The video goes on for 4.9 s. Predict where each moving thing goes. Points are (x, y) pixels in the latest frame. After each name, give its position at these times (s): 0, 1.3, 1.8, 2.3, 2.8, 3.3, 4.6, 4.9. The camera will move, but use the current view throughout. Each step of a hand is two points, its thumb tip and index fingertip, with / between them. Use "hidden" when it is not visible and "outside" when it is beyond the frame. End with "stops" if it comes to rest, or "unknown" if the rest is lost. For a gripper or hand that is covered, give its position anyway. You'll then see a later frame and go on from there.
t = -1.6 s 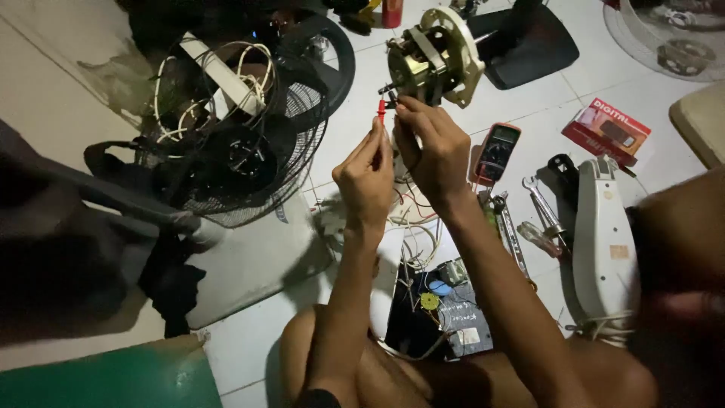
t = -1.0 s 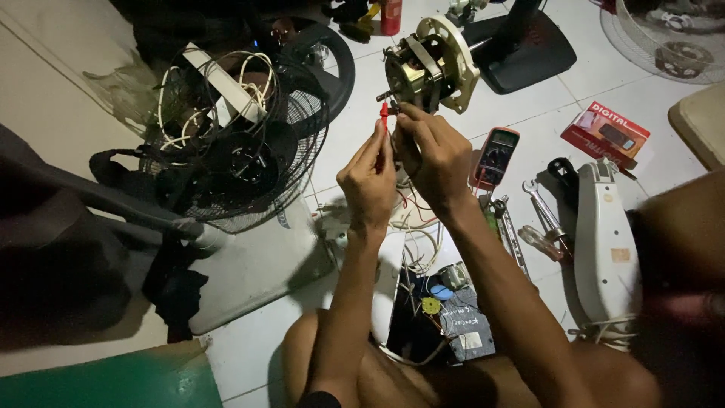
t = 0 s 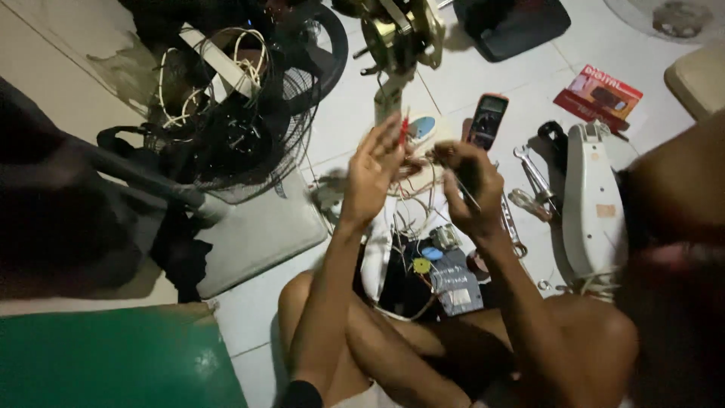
red multimeter probe: (404, 130) (427, 270) (421, 255) (590, 149) (557, 143) (535, 170) (484, 242) (483, 247)
black multimeter probe: (436, 159) (459, 271) (488, 259) (498, 242) (504, 231) (513, 223) (504, 233) (505, 233)
left hand: (405, 149)/(396, 112) (429, 256)/(434, 251) (428, 239)/(433, 229) (551, 135)/(571, 115) (559, 144)/(563, 118) (538, 176)/(533, 153) (478, 244)/(480, 238) (474, 249)/(474, 244)
right hand: (441, 166)/(444, 155) (439, 265)/(444, 260) (478, 262)/(478, 245) unknown

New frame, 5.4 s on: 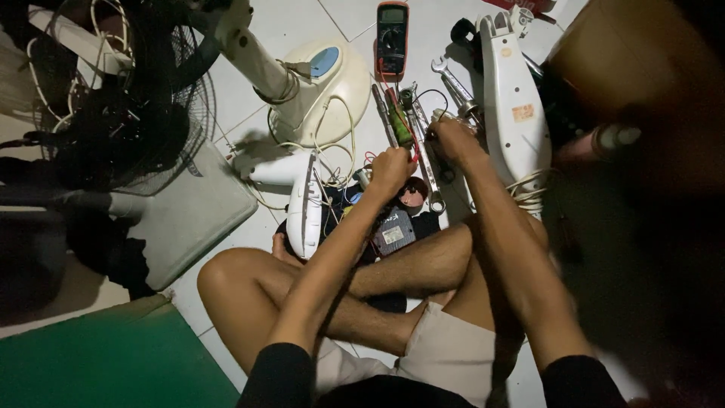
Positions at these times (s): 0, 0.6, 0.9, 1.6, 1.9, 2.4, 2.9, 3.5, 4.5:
red multimeter probe: (413, 159) (411, 157) (399, 164) stops
white plastic fan neck housing: (300, 179) (300, 179) (300, 179) (292, 174) (291, 175) (291, 175) (291, 175) (291, 175) (290, 165)
small fan timer switch with wires: (364, 177) (364, 177) (364, 177) (364, 177) (364, 177) (364, 180) (346, 176) (348, 177) (340, 181)
left hand: (415, 167)/(408, 166) (413, 166)/(406, 161) (393, 156)/(387, 151) (315, 191)/(293, 166) (344, 186)/(333, 159) (373, 193)/(363, 166) (363, 179)/(342, 166) (365, 181)/(339, 164) (303, 188)/(282, 167)
right hand: (434, 144)/(428, 135) (434, 147)/(427, 137) (433, 140)/(426, 133) (408, 161)/(406, 152) (390, 171)/(388, 159) (415, 149)/(410, 146) (406, 149)/(409, 144) (415, 159)/(411, 143) (360, 194)/(341, 172)

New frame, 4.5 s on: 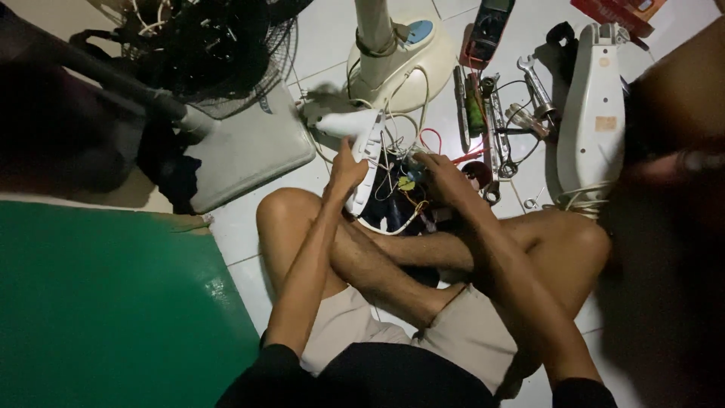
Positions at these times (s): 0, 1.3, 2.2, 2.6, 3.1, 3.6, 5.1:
white plastic fan neck housing: (360, 136) (292, 124) (406, 152) (355, 135) (318, 134) (325, 130) (337, 131)
long screwdriver with dark blue handle: hidden (390, 210) (390, 210) (390, 210) (390, 210) (390, 210) (373, 213)
left hand: (367, 161)/(350, 137) (303, 154)/(310, 143) (412, 195)/(403, 138) (365, 140)/(356, 128) (318, 127)/(293, 113) (332, 123)/(305, 102) (341, 123)/(301, 111)
right hand: (424, 179)/(412, 154) (426, 184)/(423, 167) (444, 169)/(463, 155) (495, 155)/(495, 144) (425, 227)/(412, 211) (415, 210)/(415, 202) (385, 221)/(383, 215)

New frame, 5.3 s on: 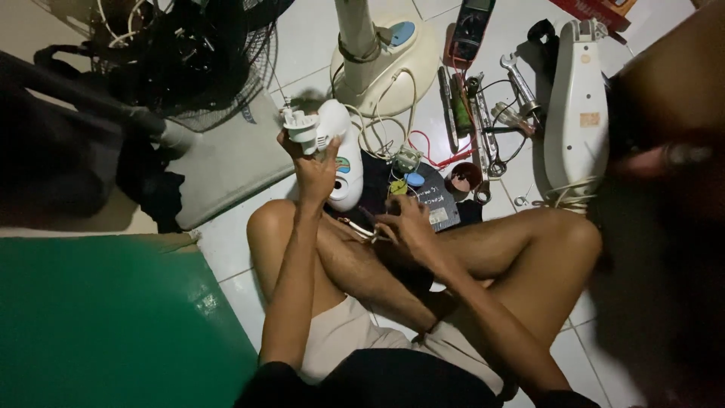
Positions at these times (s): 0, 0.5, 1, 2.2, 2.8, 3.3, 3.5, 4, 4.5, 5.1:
white plastic fan neck housing: (333, 142) (348, 148) (358, 151) (374, 158) (371, 156) (372, 157) (373, 156) (375, 152) (368, 155) (364, 155)
long screwdriver with dark blue handle: (369, 223) (385, 229) (411, 235) (432, 216) (428, 203) (433, 201) (428, 195) (420, 177) (421, 173) (425, 171)
left hand: (341, 137)/(295, 122) (349, 145)/(325, 125) (359, 148)/(335, 122) (378, 143)/(369, 123) (372, 133)/(363, 117) (373, 141)/(362, 118) (369, 140)/(360, 119) (354, 139)/(348, 117) (337, 125)/(341, 107) (317, 120)/(340, 99)
right hand: (379, 226)/(380, 221) (390, 217)/(387, 220) (394, 214)/(383, 221) (410, 190)/(408, 205) (436, 188)/(416, 182) (439, 195)/(424, 185) (440, 197)/(425, 183) (442, 208)/(440, 197) (457, 191)/(425, 162) (452, 193)/(432, 167)

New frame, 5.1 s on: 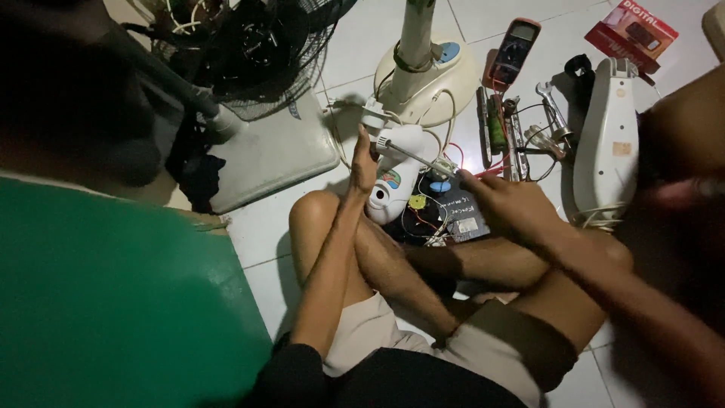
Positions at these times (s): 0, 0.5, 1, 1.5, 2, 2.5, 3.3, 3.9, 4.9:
white plastic fan neck housing: (399, 159) (394, 161) (388, 161) (382, 160) (383, 161) stops
long screwdriver with dark blue handle: (459, 177) (455, 185) (450, 171) (452, 159) (455, 152) (453, 157) (460, 153) (458, 159) (464, 159)
left hand: (360, 121)/(381, 106) (356, 130)/(370, 114) (382, 142)/(363, 124) (374, 136)/(349, 123) (380, 135)/(356, 132) (367, 129)/(356, 134) (375, 134)/(361, 137) stops
right hand: (481, 202)/(464, 176) (477, 203)/(465, 195) (483, 170)/(478, 161) (486, 175)/(491, 149) (487, 174)/(507, 141) (481, 180)/(498, 145) (501, 162)/(503, 139) (520, 153)/(498, 153) (501, 172)/(507, 146)

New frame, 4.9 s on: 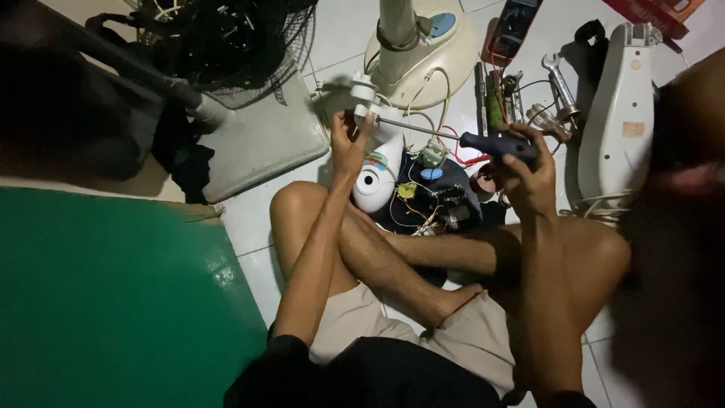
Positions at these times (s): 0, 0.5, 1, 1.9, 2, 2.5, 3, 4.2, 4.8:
right hand: (500, 154)/(509, 125) (502, 153)/(510, 124) (498, 153)/(509, 127) (499, 152)/(508, 127) (506, 148)/(510, 124) (501, 146)/(509, 127) (512, 140)/(514, 132) (523, 138)/(515, 119) (523, 132)/(502, 129)

